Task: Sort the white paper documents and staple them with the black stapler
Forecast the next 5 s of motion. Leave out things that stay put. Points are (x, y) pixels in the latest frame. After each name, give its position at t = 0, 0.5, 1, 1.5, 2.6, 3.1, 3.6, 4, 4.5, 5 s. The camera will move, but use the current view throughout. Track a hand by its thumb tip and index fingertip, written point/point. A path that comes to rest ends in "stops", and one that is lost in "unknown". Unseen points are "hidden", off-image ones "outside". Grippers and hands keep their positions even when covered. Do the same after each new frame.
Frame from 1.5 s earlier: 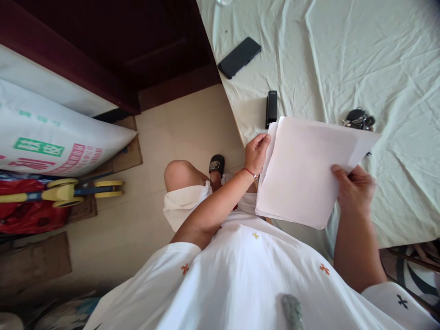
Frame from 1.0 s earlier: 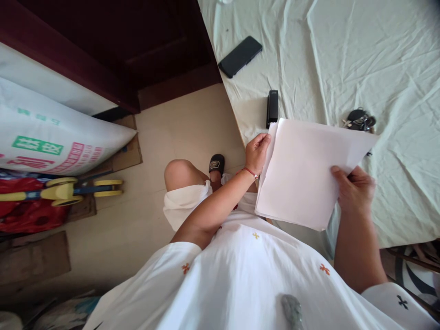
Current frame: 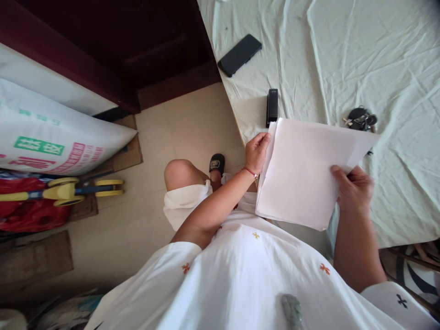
stack of white paper documents: (305, 172) (306, 172) (304, 172) (307, 171) (306, 173) (305, 173) (299, 172) (295, 179) (293, 182) (290, 180)
right hand: (331, 167)/(333, 165) (331, 167)/(334, 166) (329, 167)/(331, 169) (345, 165)/(348, 172) (339, 167)/(339, 171) (336, 168)/(338, 173) (334, 154)/(351, 132) (297, 131)/(289, 125) (281, 135)/(279, 142) (280, 135)/(279, 141)

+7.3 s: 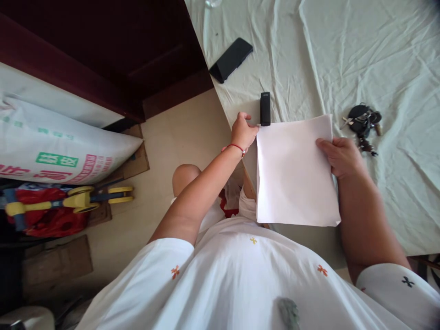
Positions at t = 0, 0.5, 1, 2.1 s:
stack of white paper documents: (296, 172) (296, 172) hidden (286, 186)
left hand: (257, 127)/(252, 118) (263, 122)/(273, 117) (267, 127)/(274, 119) (258, 190)/(251, 195)

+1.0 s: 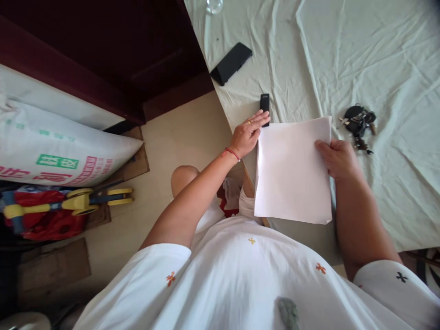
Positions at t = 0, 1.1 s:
left hand: (267, 128)/(273, 120) (259, 189)/(251, 194)

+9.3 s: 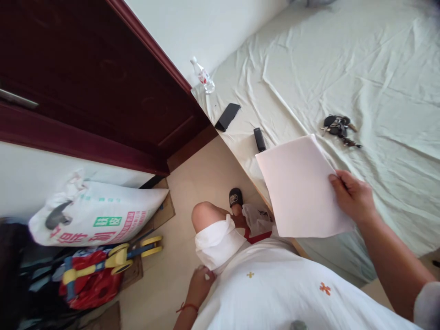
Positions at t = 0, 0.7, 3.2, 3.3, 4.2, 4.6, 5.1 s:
stack of white paper documents: (302, 188) (298, 173) (282, 181) (282, 181) (296, 173) (293, 174) (291, 176)
loose white paper sheets: hidden hidden hidden hidden hidden (409, 179) (392, 169)
left hand: (219, 263)/(213, 278) (268, 165)/(267, 169) (271, 169)/(270, 170) (271, 169)/(269, 172) (263, 166)/(262, 173) (263, 166)/(261, 173) (263, 168)/(256, 160)
right hand: (330, 177)/(326, 179) (327, 161)/(324, 165) unknown

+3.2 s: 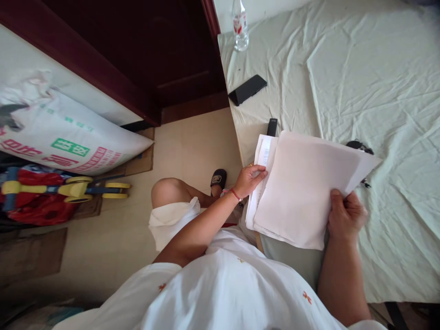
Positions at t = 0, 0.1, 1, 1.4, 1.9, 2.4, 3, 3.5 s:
stack of white paper documents: (275, 188) (275, 188) (294, 187) (290, 186) (286, 187) (286, 187) (283, 191) (284, 190)
loose white paper sheets: hidden hidden hidden (391, 236) (384, 222) (373, 175) (302, 191) (305, 190)
left hand: (270, 171)/(267, 171) (270, 171)/(265, 172) (263, 165)/(258, 170) (263, 164)/(257, 169) (262, 166)/(258, 154) (261, 168)/(267, 168) (261, 167)/(257, 149) (262, 166)/(266, 168)

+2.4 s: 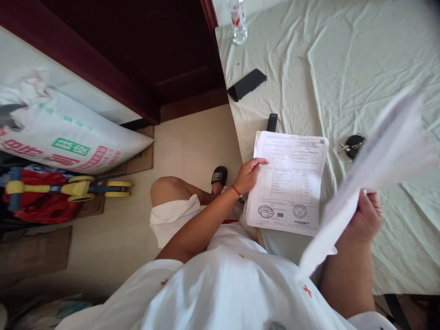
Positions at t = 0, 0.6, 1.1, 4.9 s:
loose white paper sheets: (375, 170) (302, 187) (305, 186) (354, 171)
left hand: (261, 164)/(267, 164) (261, 163)/(257, 144) (262, 162)/(266, 164) (260, 160)/(265, 159)
right hand: (361, 192)/(364, 187) (330, 186)/(329, 187) (332, 186)/(329, 188) (358, 189)/(360, 189)

